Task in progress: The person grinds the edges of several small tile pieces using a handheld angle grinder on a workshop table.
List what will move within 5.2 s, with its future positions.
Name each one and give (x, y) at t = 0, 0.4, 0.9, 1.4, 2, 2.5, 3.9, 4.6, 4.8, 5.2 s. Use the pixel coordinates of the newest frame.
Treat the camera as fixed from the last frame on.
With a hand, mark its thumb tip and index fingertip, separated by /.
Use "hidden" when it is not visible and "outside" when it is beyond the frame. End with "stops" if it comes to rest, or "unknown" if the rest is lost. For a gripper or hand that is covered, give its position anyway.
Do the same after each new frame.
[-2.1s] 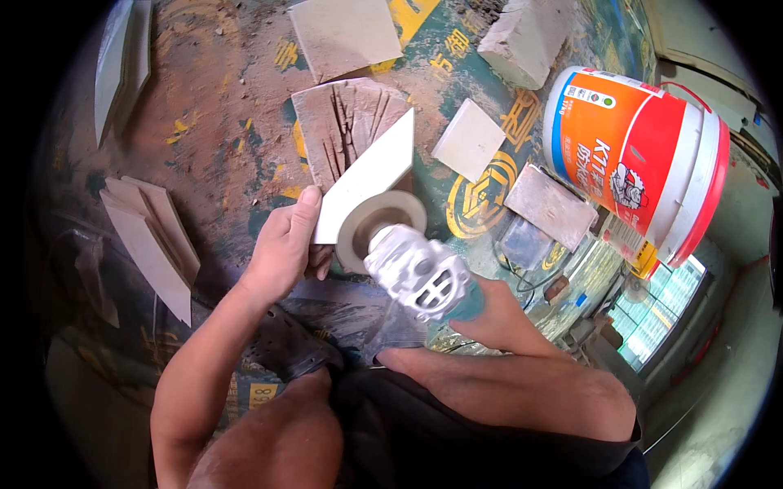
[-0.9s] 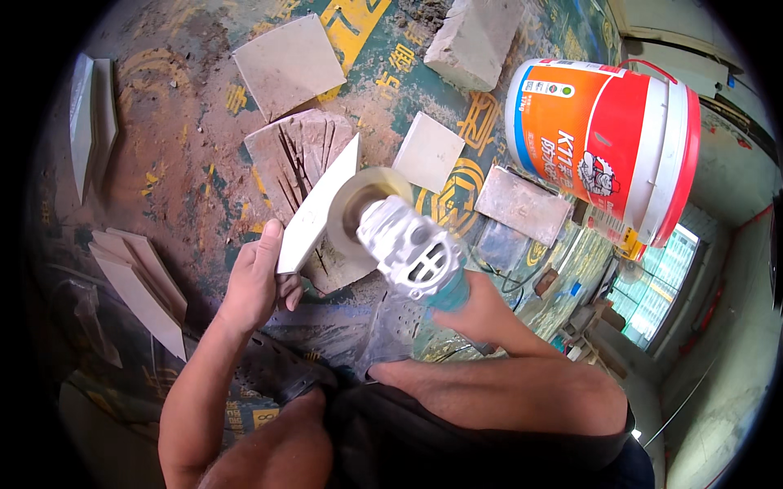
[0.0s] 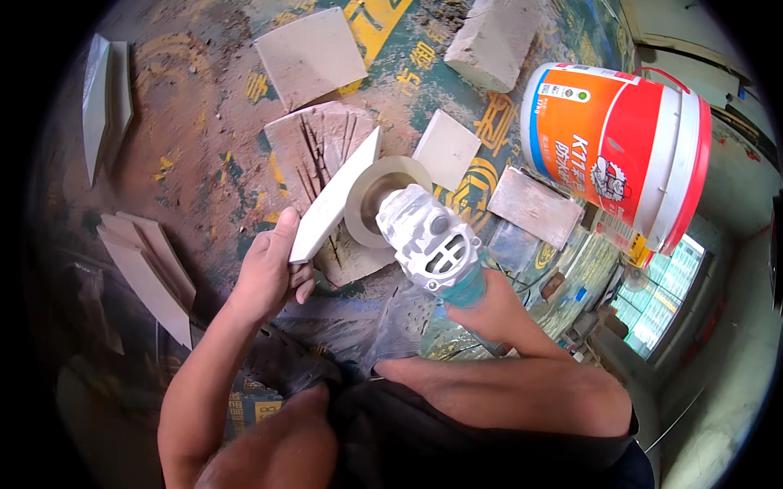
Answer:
teal and silver angle grinder: (431, 242) (423, 254) (402, 278) (516, 228) (509, 232) (500, 237) (483, 249) stops
white trapezoid tile piece: (334, 198) (334, 198) (337, 194) (349, 203) (361, 194) (319, 203) (86, 206) (82, 245) (88, 275) (103, 275)
left hand: (288, 208)/(305, 255) (290, 206)/(306, 256) (291, 206)/(310, 257) (308, 231)/(302, 258) (346, 241)/(317, 200) (321, 256)/(289, 201) (149, 235)/(151, 133) (127, 195)/(172, 194) (88, 183)/(165, 242) (107, 177)/(170, 240)
right hand: (444, 314)/(443, 287) (441, 320)/(438, 286) (437, 325)/(435, 293) (482, 293)/(487, 284) (475, 295)/(474, 287) (470, 304)/(470, 293) (460, 318)/(462, 308) stops

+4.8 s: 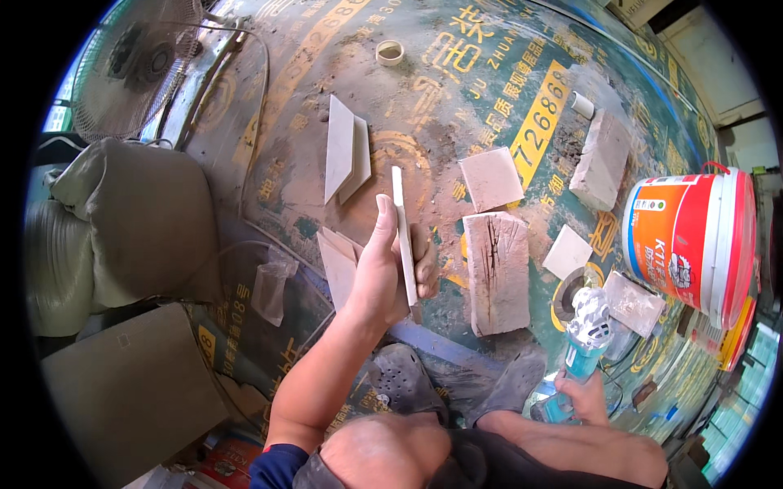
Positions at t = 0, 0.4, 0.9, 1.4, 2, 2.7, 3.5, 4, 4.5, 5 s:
teal and silver angle grinder: (587, 333) (588, 332) (586, 330) (586, 329) (582, 328) (582, 327) (594, 331) (555, 354) (536, 355) (536, 355)
white trapezoid tile piece: (404, 238) (411, 243) (426, 231) (413, 208) (346, 121) (349, 145) stops
white trapezoid tile piece: (335, 269) (335, 269) (335, 269) (335, 269) (335, 269) (335, 269) (460, 288) (486, 307) stops
left hand: (378, 201)/(416, 254) (386, 205)/(425, 252) (463, 263)/(439, 213) (429, 232)/(413, 194) (360, 146)/(329, 138) (327, 171)/(302, 176) (444, 319)/(434, 281) (461, 314)/(464, 297) stops
right hand: (561, 382)/(563, 377) (561, 382)/(563, 377) (559, 383)/(561, 379) (559, 383)/(561, 379) (558, 381)/(560, 377) (556, 380)/(559, 377) (563, 386)/(565, 374) (549, 397)/(553, 382) stops

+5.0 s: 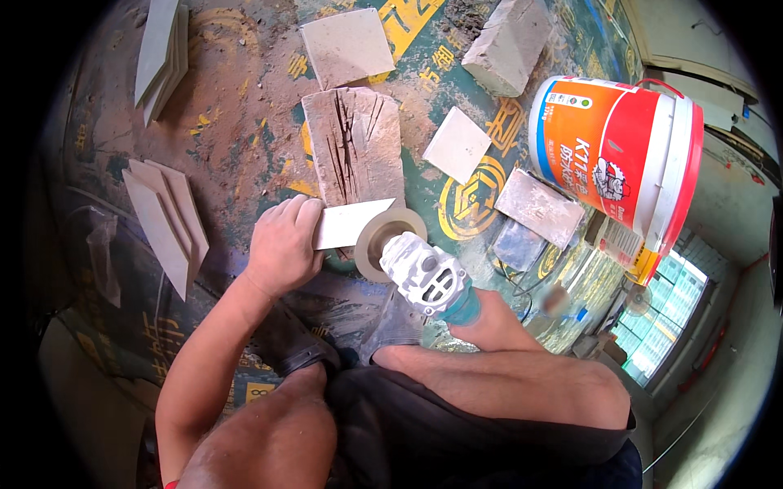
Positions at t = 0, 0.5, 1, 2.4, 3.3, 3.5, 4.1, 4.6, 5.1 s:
teal and silver angle grinder: (427, 274) (426, 267) (435, 260) (434, 250) (484, 237) (464, 258) (415, 263) (420, 253) (416, 258)
white trapezoid tile piece: (346, 224) (341, 223) (343, 224) (336, 221) (332, 225) (336, 188) (347, 179) stops
left hand: (316, 240)/(318, 210) (316, 239)/(317, 208) (316, 238)/(318, 207) (313, 240)/(313, 214) (305, 232)/(287, 241) (310, 200)/(307, 224) (320, 184)/(320, 206) stops
right hand: (450, 325)/(450, 305) (449, 323)/(448, 304) (448, 322)/(445, 305) (439, 317)/(436, 301) (464, 303)/(464, 298) (455, 314)/(456, 301) (437, 314)/(437, 287) (433, 308)/(434, 280) (433, 310)/(433, 279)

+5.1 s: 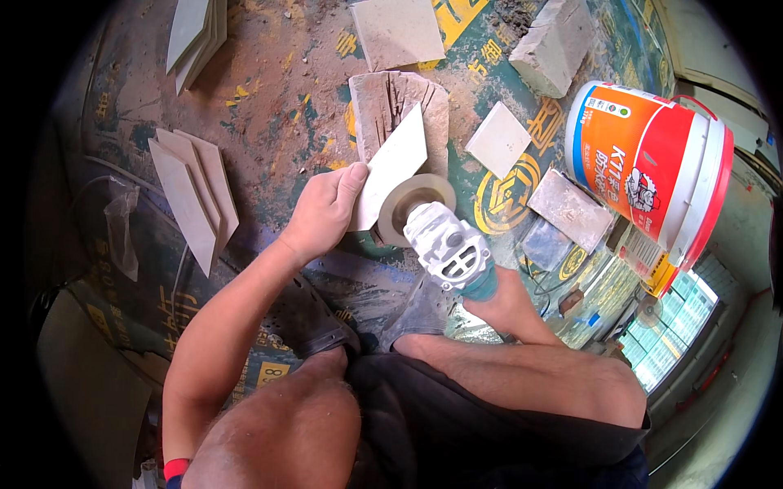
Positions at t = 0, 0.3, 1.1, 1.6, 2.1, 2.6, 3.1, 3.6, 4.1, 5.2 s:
teal and silver angle grinder: (449, 249) (446, 247) (455, 236) (466, 230) (451, 243) (442, 250) (449, 248) (461, 231) (447, 238) (604, 75)
white trapezoid tile piece: (389, 166) (390, 166) (390, 167) (392, 166) (394, 165) (390, 166) (393, 165) (390, 168) (389, 167) (406, 205)
left hand: (363, 166)/(362, 188) (362, 165)/(360, 189) (362, 165)/(361, 190) (363, 166)/(357, 192) (363, 166)/(358, 191) (362, 164)/(358, 193) (364, 164)/(358, 193) (359, 163)/(355, 192) (360, 163)/(358, 193) (212, 419)/(212, 413)
right hand: (461, 302)/(464, 272) (464, 299)/(465, 272) (465, 299)/(467, 275) (471, 295)/(475, 270) (467, 301)/(468, 274) (464, 301)/(467, 276) (465, 301)/(469, 274) (466, 296)/(468, 270) (460, 299)/(460, 274) (588, 143)/(575, 132)

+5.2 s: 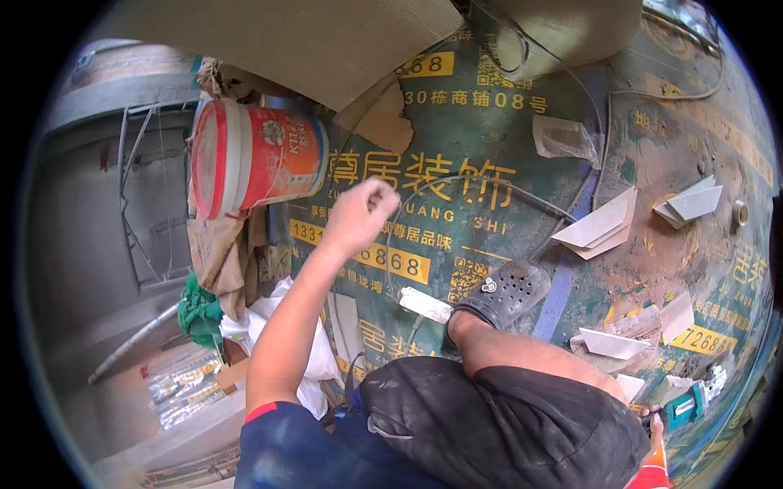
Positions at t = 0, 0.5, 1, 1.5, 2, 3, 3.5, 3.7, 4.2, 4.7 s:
teal and silver angle grinder: (688, 402) (685, 390) (651, 418) (621, 422) (583, 421) (578, 397) (552, 387) (538, 379) (552, 375) (600, 379)
white trapezoid tile piece: (613, 345) (613, 345) (613, 345) (625, 330) (644, 325) (627, 324) (614, 331) (614, 331) (616, 330) (619, 327)
left hand: (405, 211)/(399, 208) (431, 304)/(435, 299) (475, 235)/(471, 218) (584, 341)/(603, 298) (621, 284)/(653, 291) (623, 309)/(600, 313) (616, 311)/(591, 324) (615, 310)/(594, 325) (616, 306)/(596, 323) (616, 303)/(598, 320)
right hand: (653, 416)/(653, 409) (644, 409)/(645, 400) (616, 432)/(616, 419) (585, 431)/(582, 422) (550, 431)/(548, 426) (546, 406)/(549, 403) (531, 413)/(543, 402) (523, 413)/(536, 405) (533, 412)/(542, 404) (562, 411)/(564, 408)

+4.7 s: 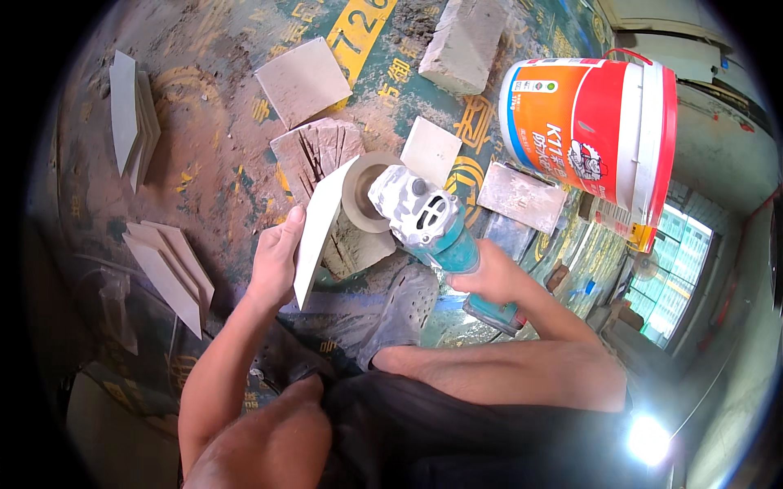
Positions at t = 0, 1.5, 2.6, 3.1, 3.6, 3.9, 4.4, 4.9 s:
teal and silver angle grinder: (418, 210) (421, 210) (395, 297) (414, 248) (404, 258) (402, 264) (427, 207) (472, 208)
left hand: (295, 209)/(322, 232) (296, 206)/(320, 235) (302, 208)/(326, 231) (300, 208)/(326, 232) (297, 208)/(326, 231) (297, 207)/(326, 229) (297, 210)/(314, 237) (315, 266)/(294, 230)
right hand: (451, 286)/(450, 273) (456, 283)/(455, 271) (442, 334)/(440, 305) (448, 310)/(446, 292) (446, 311)/(442, 291) (446, 312)/(442, 294) (454, 275)/(457, 266) (467, 285)/(467, 273)

